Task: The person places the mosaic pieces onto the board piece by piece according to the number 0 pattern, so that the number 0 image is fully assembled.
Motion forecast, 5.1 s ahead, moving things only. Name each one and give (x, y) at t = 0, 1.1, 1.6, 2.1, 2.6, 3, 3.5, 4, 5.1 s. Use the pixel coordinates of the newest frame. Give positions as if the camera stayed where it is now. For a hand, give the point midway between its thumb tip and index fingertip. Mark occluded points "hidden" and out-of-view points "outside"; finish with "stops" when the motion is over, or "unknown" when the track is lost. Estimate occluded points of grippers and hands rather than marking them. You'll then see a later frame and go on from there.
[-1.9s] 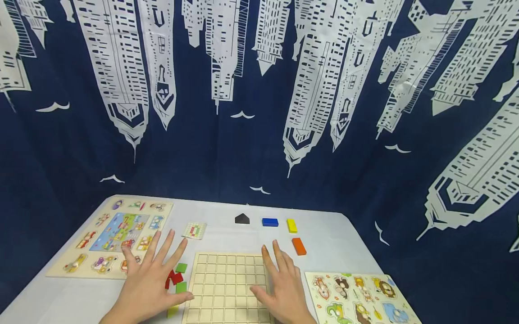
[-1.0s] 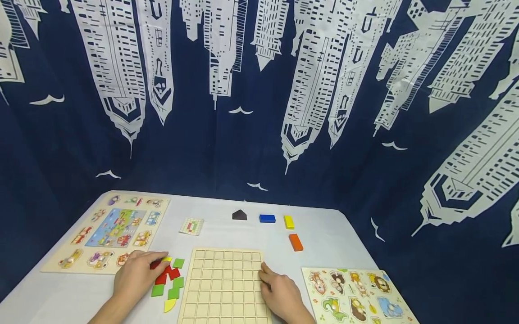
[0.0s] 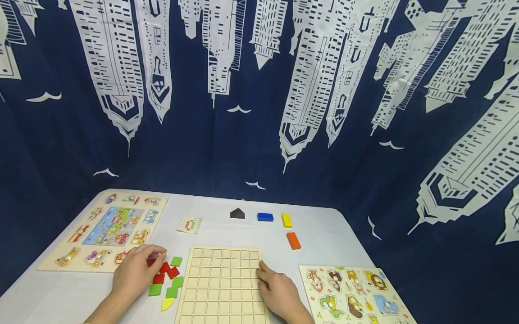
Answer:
green square mosaic tile: (176, 261) (176, 261) (176, 261) (176, 261) (176, 261) (176, 261) (176, 261) (176, 261) (191, 257)
left hand: (172, 256) (220, 257) (222, 258) (221, 260) (223, 263) (199, 252) (163, 255) (177, 259) (198, 257)

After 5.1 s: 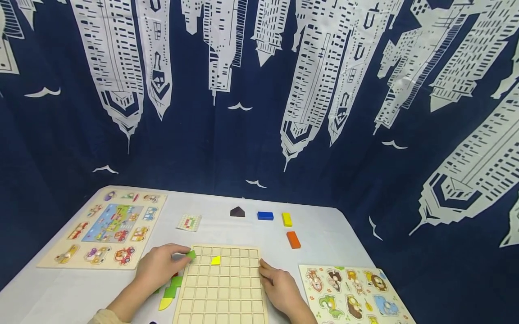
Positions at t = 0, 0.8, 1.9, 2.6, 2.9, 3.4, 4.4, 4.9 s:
green square mosaic tile: (191, 256) (226, 262) stops
yellow quarter-circle mosaic tile: (139, 274) (139, 274) (139, 274) (139, 274) (143, 274) (201, 263) (236, 261) (236, 262)
left hand: (197, 256) (232, 263) (147, 269) (149, 276) (151, 275) (207, 264) (242, 263) (238, 261)

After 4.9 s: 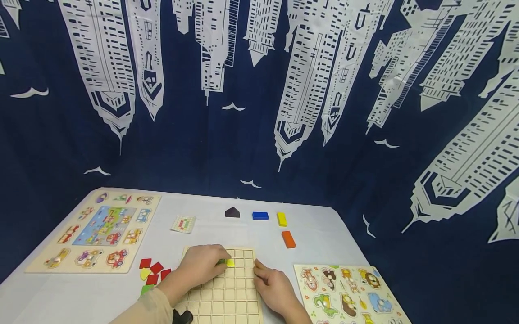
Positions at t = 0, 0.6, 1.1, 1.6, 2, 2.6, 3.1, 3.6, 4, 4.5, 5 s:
red square mosaic tile: (145, 263) (145, 263) (145, 261) (180, 261) (206, 270) stops
red square mosaic tile: (156, 267) (156, 267) (156, 267) (156, 267) (156, 267) (156, 267) (156, 267) (158, 267) (155, 266) (190, 278) (208, 285)
left hand: (233, 262) (146, 261) (151, 264) (186, 264) (212, 272) (217, 272) (162, 263) (165, 272) (162, 271) (196, 280) (214, 289)

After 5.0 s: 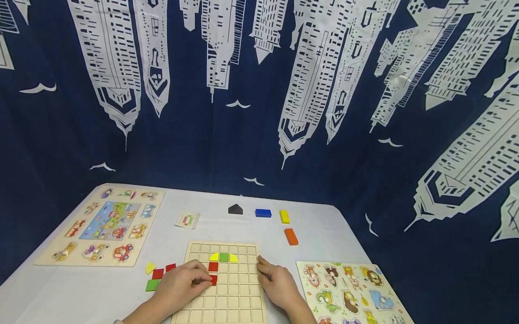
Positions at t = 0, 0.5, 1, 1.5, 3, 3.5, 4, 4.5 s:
red square mosaic tile: (170, 267) (170, 267) (170, 267) (175, 262) (211, 288) stops
yellow quarter-circle mosaic tile: (150, 268) (150, 268) (150, 268) (150, 268) (150, 268) (150, 268) (150, 266) (171, 271)
left hand: (218, 284) (209, 269) (178, 270) (185, 269) (217, 292) (157, 266) (158, 268) (180, 272)

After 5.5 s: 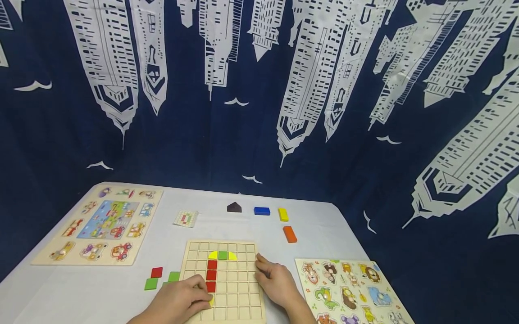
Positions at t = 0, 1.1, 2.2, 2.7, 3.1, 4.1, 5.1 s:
red square mosaic tile: (157, 272) (156, 272) (198, 281) (218, 299) stops
green square mosaic tile: (174, 276) (174, 276) (174, 276) (174, 276) (174, 276) (171, 277) (215, 264)
left hand: (218, 304) (163, 271) (204, 283) (224, 302) (226, 303) (177, 278) (219, 264)

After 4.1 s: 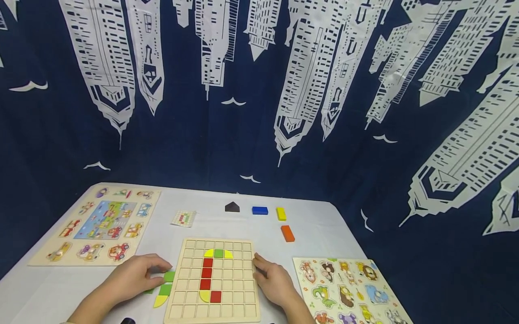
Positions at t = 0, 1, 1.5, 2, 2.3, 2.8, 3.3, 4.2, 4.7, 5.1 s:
green square mosaic tile: (169, 276) (213, 264) (228, 266) stops
green square mosaic tile: (150, 290) (150, 290) (150, 290) (150, 290) (150, 290) (150, 290) (148, 286) (189, 276) (226, 277) (230, 274)
left hand: (175, 277) (216, 263) (232, 266) (228, 251) (175, 255) (154, 282) (157, 283) (196, 278) (233, 279) (236, 278)

